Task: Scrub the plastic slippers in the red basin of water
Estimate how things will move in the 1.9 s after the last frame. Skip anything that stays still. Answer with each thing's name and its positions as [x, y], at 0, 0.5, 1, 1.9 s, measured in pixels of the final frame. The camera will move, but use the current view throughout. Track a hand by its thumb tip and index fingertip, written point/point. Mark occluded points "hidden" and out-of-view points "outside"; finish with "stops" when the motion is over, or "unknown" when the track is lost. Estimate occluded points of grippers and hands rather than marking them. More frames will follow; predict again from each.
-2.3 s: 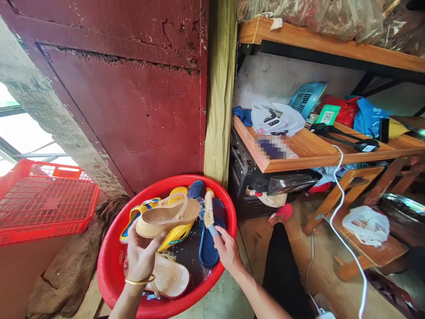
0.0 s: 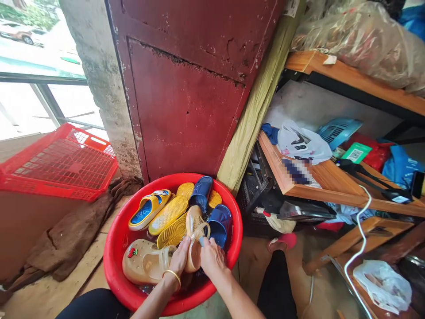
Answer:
scrub brush with blue handle: [201, 236] [214, 273] [202, 230] [223, 214]
left hand: [189, 237]/[193, 238] [193, 237]/[194, 237] [197, 247]/[193, 238] [198, 250]/[195, 239]
right hand: [206, 249]/[202, 243] [234, 292]/[223, 294] [228, 250]/[214, 236] [209, 227]/[204, 226]

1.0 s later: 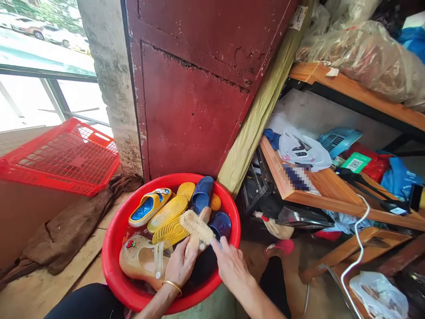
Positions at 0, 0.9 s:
scrub brush with blue handle: [201, 230] [223, 216]
right hand: [226, 252]/[213, 237] [208, 228]/[203, 227]

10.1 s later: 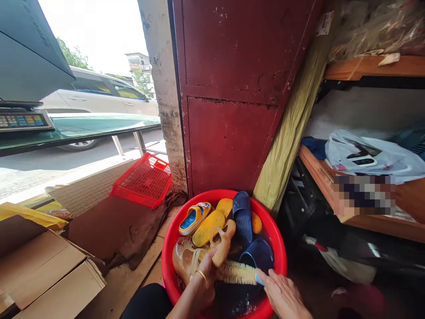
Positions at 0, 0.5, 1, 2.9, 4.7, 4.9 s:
scrub brush with blue handle: [243, 274] [251, 282] [246, 281] [248, 314] [238, 234] [235, 234]
beige plastic sandal with thin strap: hidden [226, 246] [231, 246] [230, 249] [228, 255] [226, 256]
right hand: [272, 288]/[258, 276] [288, 301]/[276, 294] [278, 315]/[268, 318] outside [258, 260]/[250, 248] [252, 264]/[245, 250]

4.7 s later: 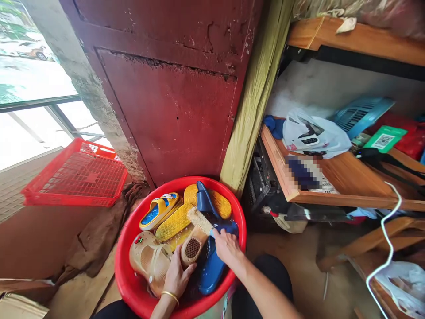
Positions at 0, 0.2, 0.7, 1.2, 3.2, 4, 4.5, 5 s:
scrub brush with blue handle: [203, 222] [200, 223] [195, 226] [204, 236] [210, 227] [203, 241] [204, 231] hidden
beige plastic sandal with thin strap: [195, 243] [192, 244] [190, 249] [193, 249] hidden [194, 243] [197, 246] [188, 235]
left hand: [192, 262]/[184, 247] [190, 262]/[182, 247] [191, 263]/[183, 248] [188, 252]/[191, 250] unknown
right hand: [221, 243]/[215, 232] [216, 248]/[210, 236] [209, 252]/[204, 238] [220, 266]/[213, 250] [220, 249]/[216, 238] [222, 265]/[213, 252] [219, 253]/[215, 243] unknown

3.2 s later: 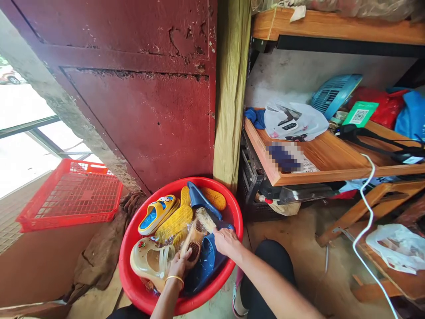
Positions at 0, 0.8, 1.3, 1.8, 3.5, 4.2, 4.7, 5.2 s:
scrub brush with blue handle: [208, 222] [201, 236] [201, 226] hidden [227, 212] [198, 221] [209, 229] [202, 235]
beige plastic sandal with thin strap: hidden [192, 240] [195, 241] [183, 232] [170, 217] stops
dark blue slide slipper: [206, 261] [206, 261] [206, 261] [206, 261] [214, 240] [172, 252] [173, 240] [175, 243]
right hand: [219, 241]/[215, 231] [222, 255]/[212, 244] [217, 244]/[213, 236] unknown

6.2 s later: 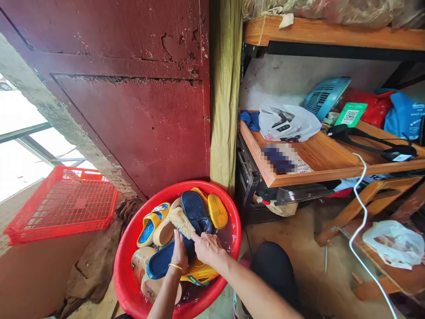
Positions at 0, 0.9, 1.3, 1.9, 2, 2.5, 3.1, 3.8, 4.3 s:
scrub brush with blue handle: [185, 225] [203, 212] [194, 218] [218, 233] [217, 235] [212, 232] [226, 230] [222, 230] [220, 229]
dark blue slide slipper: [169, 255] [171, 236] [171, 218] [171, 194] [170, 205] [173, 206] stops
beige clog with strawberry charm: [153, 279] [153, 279] [153, 279] [153, 279] [153, 279] [162, 280] [189, 248] [184, 242] [186, 242]
left hand: [178, 230]/[188, 225] [177, 217]/[179, 214] unknown
right hand: [200, 249]/[194, 238] [216, 237]/[211, 223] [206, 250]/[200, 236] [229, 254]/[223, 244] [230, 255]/[224, 244] [226, 256]/[219, 244] [231, 247]/[227, 240] [228, 247]/[225, 241] [227, 247]/[226, 241]

